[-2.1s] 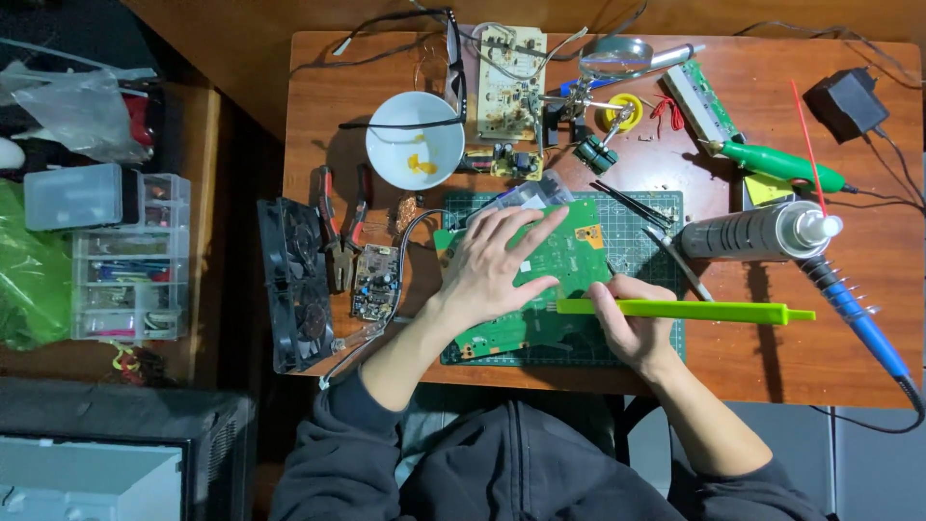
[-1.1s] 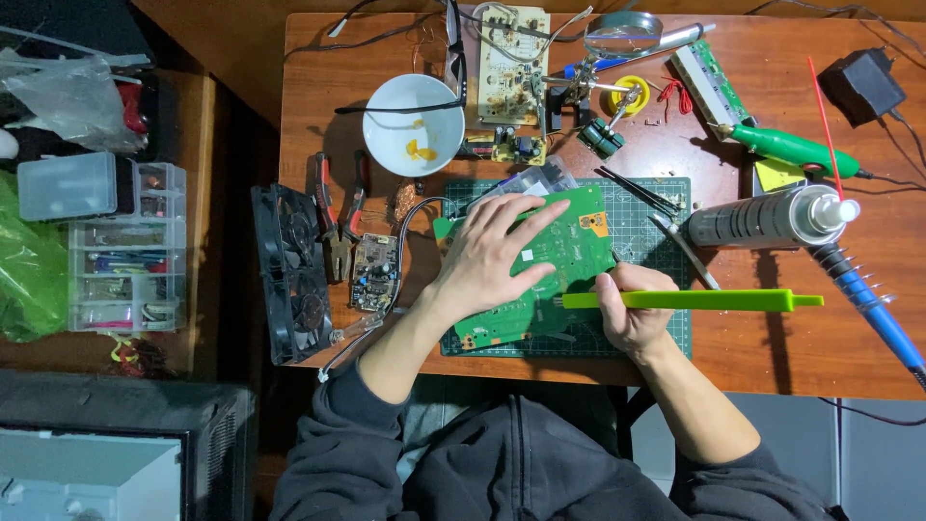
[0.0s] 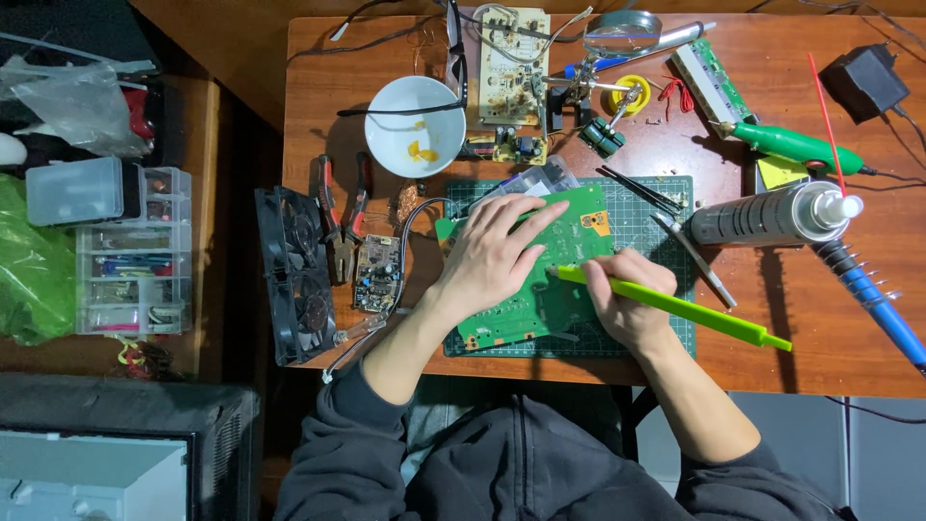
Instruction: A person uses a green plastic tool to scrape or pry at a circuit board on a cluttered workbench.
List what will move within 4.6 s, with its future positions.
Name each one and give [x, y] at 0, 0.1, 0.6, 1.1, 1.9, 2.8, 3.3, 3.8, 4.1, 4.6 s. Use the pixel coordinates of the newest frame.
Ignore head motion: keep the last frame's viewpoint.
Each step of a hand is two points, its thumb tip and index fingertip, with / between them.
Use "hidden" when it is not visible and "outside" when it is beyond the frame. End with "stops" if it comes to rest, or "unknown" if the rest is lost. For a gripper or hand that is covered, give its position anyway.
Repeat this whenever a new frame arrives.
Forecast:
long lime-green plastic tool: [673, 305] [683, 304] [680, 301] [719, 316] [706, 308] [752, 304] [754, 305] [760, 305] [761, 304] [690, 310]
left hand: [541, 244]/[563, 206] [542, 245]/[564, 207] [544, 248]/[563, 207] [563, 268]/[567, 210] [562, 265]/[568, 209] [562, 266]/[568, 212] [564, 275]/[570, 214] [566, 271]/[568, 214] [560, 266]/[566, 215] [558, 259]/[566, 214]
right hand: [589, 260]/[584, 274] [603, 251]/[591, 257] [598, 256]/[594, 274] [626, 273]/[635, 310] [621, 270]/[627, 305] [664, 256]/[650, 284] [667, 256]/[650, 283] [681, 258]/[659, 282] [679, 255]/[658, 279] [601, 265]/[603, 280]

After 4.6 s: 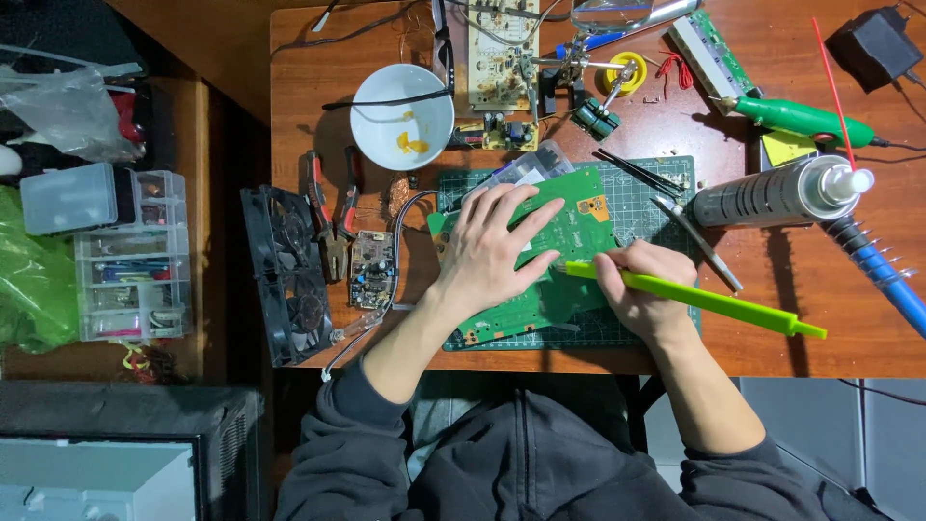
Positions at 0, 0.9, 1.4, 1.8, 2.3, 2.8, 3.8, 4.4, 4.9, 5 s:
long lime-green plastic tool: [693, 297] [691, 293] [687, 294] [693, 294] [695, 292] [698, 288] [690, 289] [688, 282] stops
right hand: [599, 253]/[603, 268] [603, 254]/[607, 278] [600, 250]/[603, 273] [605, 250]/[606, 276] stops

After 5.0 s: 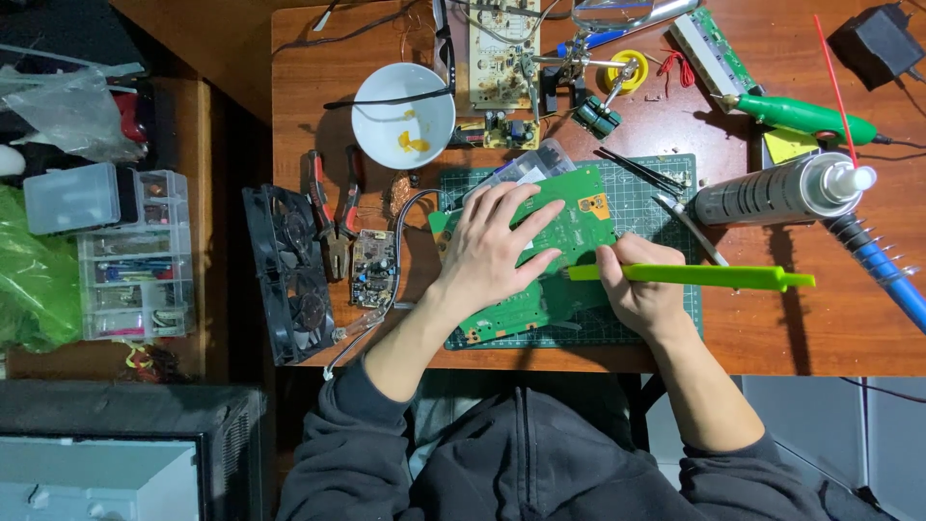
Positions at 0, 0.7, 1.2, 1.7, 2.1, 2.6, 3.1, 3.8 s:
long lime-green plastic tool: [690, 275] [697, 284] [693, 284] [696, 284] [730, 280] [745, 285] [733, 288] [692, 291]
left hand: [557, 246]/[563, 202] [557, 246]/[563, 204] [556, 247]/[561, 204] [556, 247]/[561, 204] [556, 248]/[560, 205] [570, 266]/[563, 205] [560, 246]/[563, 204] [561, 245]/[562, 206]
right hand: [606, 248]/[613, 278] [612, 246]/[616, 278] [606, 244]/[609, 275] [609, 247]/[614, 279] [633, 247]/[636, 287] [643, 248]/[640, 287] [637, 249]/[643, 292] [598, 252]/[603, 272]

